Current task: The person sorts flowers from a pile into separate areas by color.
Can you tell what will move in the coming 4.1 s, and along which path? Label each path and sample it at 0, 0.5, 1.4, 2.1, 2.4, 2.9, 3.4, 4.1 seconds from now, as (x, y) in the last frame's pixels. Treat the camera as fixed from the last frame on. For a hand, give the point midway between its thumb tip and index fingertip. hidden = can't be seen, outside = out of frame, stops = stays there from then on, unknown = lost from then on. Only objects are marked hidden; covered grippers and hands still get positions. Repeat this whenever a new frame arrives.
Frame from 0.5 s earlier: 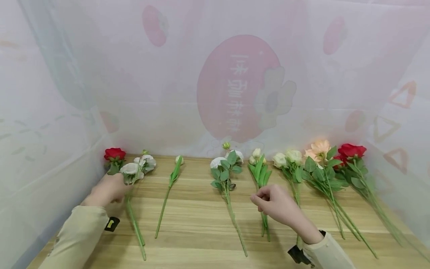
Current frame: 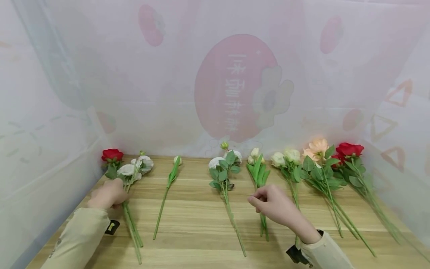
white multi-bloom flower stem: (130, 182) (146, 175) (178, 162) (203, 180) (203, 184) (213, 181) (229, 170) (231, 175)
right hand: (243, 201) (242, 201) (238, 205) (207, 219) (202, 225) (213, 214) (227, 186) (231, 197)

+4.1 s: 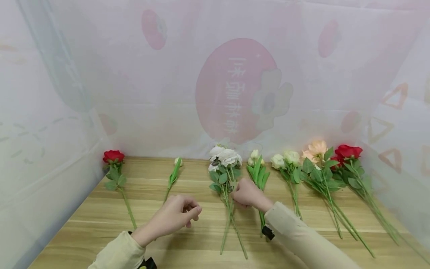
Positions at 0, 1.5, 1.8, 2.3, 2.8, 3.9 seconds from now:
white tulip: (170, 186) (170, 186) (170, 186) (173, 187) (179, 179) (224, 186)
left hand: (196, 211) (160, 205) (157, 207) (157, 210) (163, 202) (217, 228)
right hand: (232, 197) (244, 204) (244, 205) (243, 205) (242, 205) (219, 201)

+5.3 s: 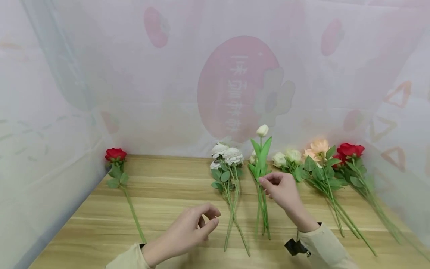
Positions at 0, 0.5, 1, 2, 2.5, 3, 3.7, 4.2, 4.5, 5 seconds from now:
white tulip: (260, 173) (264, 173) (262, 179) (263, 180) stops
red rose: (121, 183) (121, 183) (121, 183) (121, 183) (121, 183) (121, 183) (121, 183) (127, 178) (152, 165) (195, 165)
left hand: (215, 219) (214, 223) (214, 225) (213, 232) (210, 227) (195, 208) (122, 199) (133, 197) (154, 185) (197, 193)
right hand: (253, 181) (260, 175) (262, 179) (261, 184) (267, 189) (273, 203) (276, 207) (277, 205) (273, 204) (244, 200)

